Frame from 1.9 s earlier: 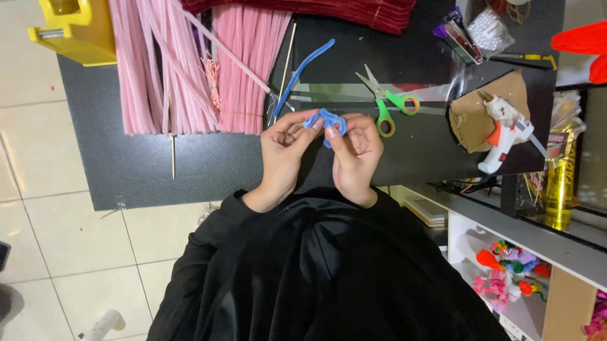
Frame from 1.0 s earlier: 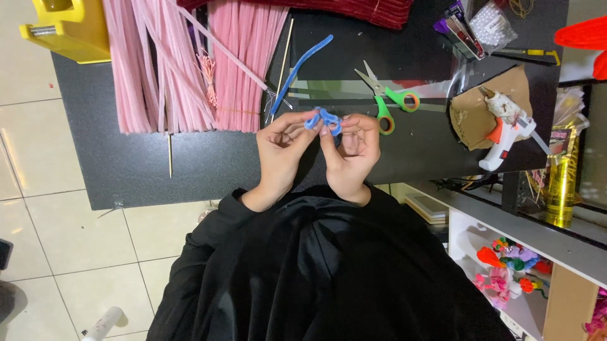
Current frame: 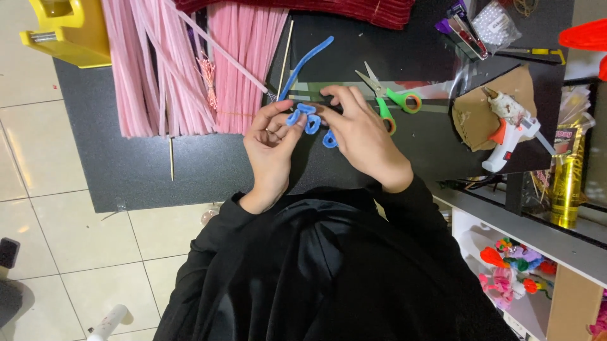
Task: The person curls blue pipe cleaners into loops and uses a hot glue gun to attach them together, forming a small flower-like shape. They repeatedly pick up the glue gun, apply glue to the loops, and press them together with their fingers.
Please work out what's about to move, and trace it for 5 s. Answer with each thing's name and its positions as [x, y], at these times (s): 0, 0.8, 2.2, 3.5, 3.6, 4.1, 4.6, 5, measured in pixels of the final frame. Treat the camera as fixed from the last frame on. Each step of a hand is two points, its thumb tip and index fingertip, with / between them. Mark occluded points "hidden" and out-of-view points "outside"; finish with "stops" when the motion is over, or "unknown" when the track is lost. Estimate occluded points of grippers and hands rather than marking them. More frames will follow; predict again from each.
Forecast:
white and orange hot glue gun: [513, 123] [513, 123] [513, 123] [541, 118] [537, 119] [535, 132] [557, 138] [575, 144]
brown cardboard piece: [489, 108] [489, 108] [489, 108] [489, 108] [489, 108] [504, 120] [497, 111] [497, 111]
blue pipe cleaner flower piece: [301, 112] [335, 137] [319, 126] stops
blue pipe cleaner loop: [313, 124] [368, 135] hidden hidden hidden hidden hidden hidden
left hand: [302, 120]/[289, 103] [332, 143]/[337, 125] [268, 161]/[282, 161] [276, 142]/[284, 144] [276, 141]/[285, 143] [272, 142]/[282, 146] stops
right hand: [332, 120]/[315, 111] [373, 134]/[365, 128] [408, 299]/[387, 280] [525, 134]/[547, 132] [510, 132]/[544, 135] [519, 147]/[535, 147] [542, 143]/[549, 150] [552, 150]/[560, 153]

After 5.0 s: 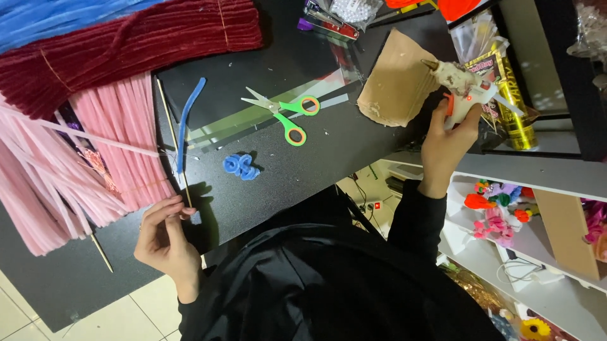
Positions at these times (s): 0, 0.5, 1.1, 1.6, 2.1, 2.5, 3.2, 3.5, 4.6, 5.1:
white and orange hot glue gun: [464, 87] [462, 87] [457, 86] [453, 86] [453, 85] [451, 87] [423, 84] [414, 92] [328, 126] [303, 130]
blue pipe cleaner flower piece: [232, 164] [232, 164] [232, 164] [232, 164] [232, 164] [232, 164] [232, 164] [229, 157] [249, 156] [252, 155]
left hand: [170, 209]/[179, 207] [171, 209]/[180, 207] [171, 208]/[181, 207] [171, 208]/[181, 207] [171, 208]/[181, 208] [172, 207]/[181, 207] [194, 201]/[195, 192] [210, 179]/[208, 171] [228, 168]/[222, 165] [228, 168]/[223, 163]
right hand: [446, 102]/[455, 101] [446, 102]/[454, 95] [445, 105]/[451, 96] [434, 99]/[444, 101] [443, 106]/[451, 96] [423, 98]/[439, 104] [402, 99]/[415, 95] [393, 105]/[404, 97] [319, 145]/[330, 127] [305, 145]/[316, 134]

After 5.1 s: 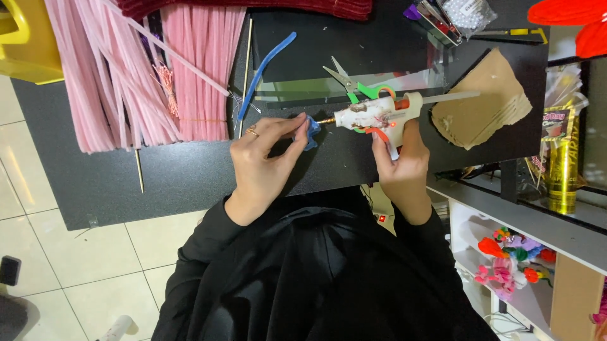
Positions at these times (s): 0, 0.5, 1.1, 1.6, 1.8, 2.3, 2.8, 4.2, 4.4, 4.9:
white and orange hot glue gun: [381, 116] [381, 116] [382, 121] [415, 120] [500, 106] [510, 114] [506, 115] [486, 117] stops
blue pipe cleaner flower piece: [312, 125] [313, 125] [313, 125] [307, 122] [288, 116] [274, 121] [274, 122] [289, 127] stops
blue pipe cleaner loop: hidden hidden hidden hidden hidden hidden hidden hidden [301, 172] [318, 131]
blue pipe cleaner loop: hidden hidden hidden hidden [306, 143] [306, 143] [306, 143] [306, 143] [305, 190] [309, 170]
left hand: [305, 127]/[306, 120] [308, 128]/[309, 123] [308, 130]/[307, 127] [301, 126]/[298, 121] [282, 124]/[277, 111] [268, 125]/[264, 118] [267, 122]/[262, 115] [276, 128]/[271, 120] stops
right hand: [378, 131]/[393, 124] [377, 132]/[392, 128] [379, 134]/[395, 123] [400, 131]/[435, 118] [478, 125]/[497, 141] [493, 128]/[507, 142] [501, 117]/[519, 149] [313, 167]/[308, 161] [310, 191]/[302, 179] [318, 136]/[319, 117]

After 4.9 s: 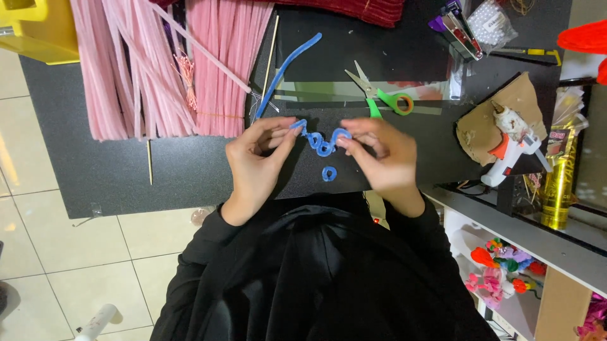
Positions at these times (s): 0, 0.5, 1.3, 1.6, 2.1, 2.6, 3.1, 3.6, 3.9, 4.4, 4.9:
blue pipe cleaner flower piece: [299, 125] [305, 129] [307, 130] [308, 126] [309, 126] [305, 127] [305, 128] [306, 127] [313, 125] [306, 128] [304, 128]
blue pipe cleaner loop: [340, 135] [323, 128] [316, 133] [318, 128] [320, 128] [315, 132] [316, 131] [316, 131] [322, 129] [317, 132] [314, 131]
left hand: [300, 130]/[294, 119] [308, 136]/[302, 127] [306, 135]/[299, 130] [307, 132]/[300, 119] [308, 136]/[302, 122] [302, 133]/[298, 125] [302, 135]/[298, 125] [303, 134]/[299, 123] [304, 136]/[303, 123] [308, 137]/[306, 129] [303, 138]/[302, 133]
right hand: [340, 141]/[343, 122] [325, 131]/[331, 122] [316, 134]/[321, 130] [318, 129]/[324, 127] [317, 129]/[327, 127] [310, 138]/[320, 133] [312, 137]/[319, 132] [311, 136]/[320, 132] [323, 134]/[327, 131] [317, 137]/[324, 135] [324, 127]/[323, 120]

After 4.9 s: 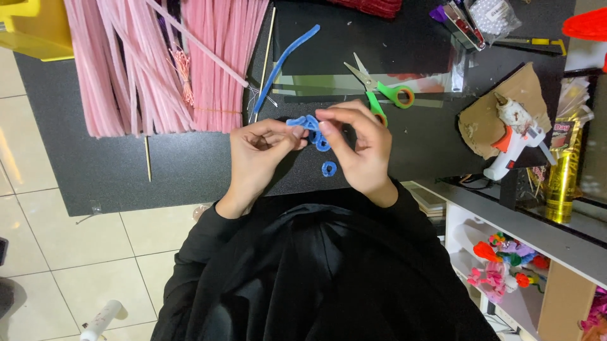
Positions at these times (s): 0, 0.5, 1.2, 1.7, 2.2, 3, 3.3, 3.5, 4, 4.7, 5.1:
blue pipe cleaner flower piece: [302, 122] [298, 120] [302, 130] [320, 160] [330, 164] [329, 143] [334, 123] [333, 122] [322, 127] [309, 132] [307, 132]
blue pipe cleaner loop: [312, 125] [312, 129] [312, 134] [327, 152] [338, 154] [337, 137] [343, 122] [342, 121] [330, 130] [319, 138] [318, 137]
left hand: [301, 133]/[300, 128] [303, 131]/[302, 128] [299, 133]/[300, 125] [309, 160]/[309, 156] [270, 149]/[266, 150] [289, 145]/[284, 147] [274, 141]/[287, 147] [296, 132]/[299, 131] [318, 139]/[322, 128] [312, 138]/[311, 136] [310, 139]/[312, 138]
right hand: [322, 120]/[320, 114] [311, 127]/[310, 121] [309, 128]/[311, 125] [330, 142]/[329, 155] [337, 147]/[340, 157] [333, 134]/[340, 139] [340, 125]/[345, 117] [337, 127]/[346, 112] [330, 136]/[334, 120] [333, 135]/[333, 116] [334, 128]/[325, 122]

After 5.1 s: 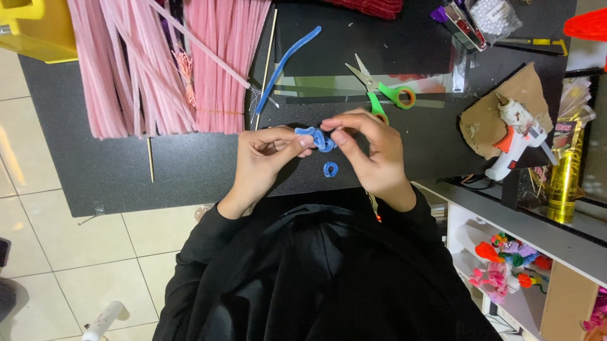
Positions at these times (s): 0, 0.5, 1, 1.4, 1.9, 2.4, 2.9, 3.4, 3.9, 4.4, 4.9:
blue pipe cleaner flower piece: [308, 134] [308, 133] [309, 131] [307, 126] [324, 131] [328, 194] [326, 202] [322, 143] [315, 137] [323, 155] [320, 139]
blue pipe cleaner loop: [319, 138] [316, 136] [318, 133] [317, 128] [334, 133] [336, 194] [333, 203] [331, 139] [325, 137] [328, 149] [321, 131]
left hand: [311, 140]/[313, 139] [310, 140]/[313, 142] [310, 137]/[314, 141] [305, 133]/[306, 132] [316, 165]/[322, 129] [309, 200]/[337, 174] [304, 220]/[342, 175] [293, 146]/[299, 120] [316, 145]/[313, 119] [326, 159]/[333, 138] [311, 141]/[319, 132]
right hand: [335, 129]/[326, 124] [318, 135]/[318, 130] [323, 133]/[319, 124] [314, 134]/[313, 125] [325, 128]/[327, 121] [333, 168]/[334, 194] [355, 156]/[363, 167] [326, 150]/[336, 137] [326, 144]/[334, 128] [332, 159]/[339, 128] [522, 127]/[551, 125]

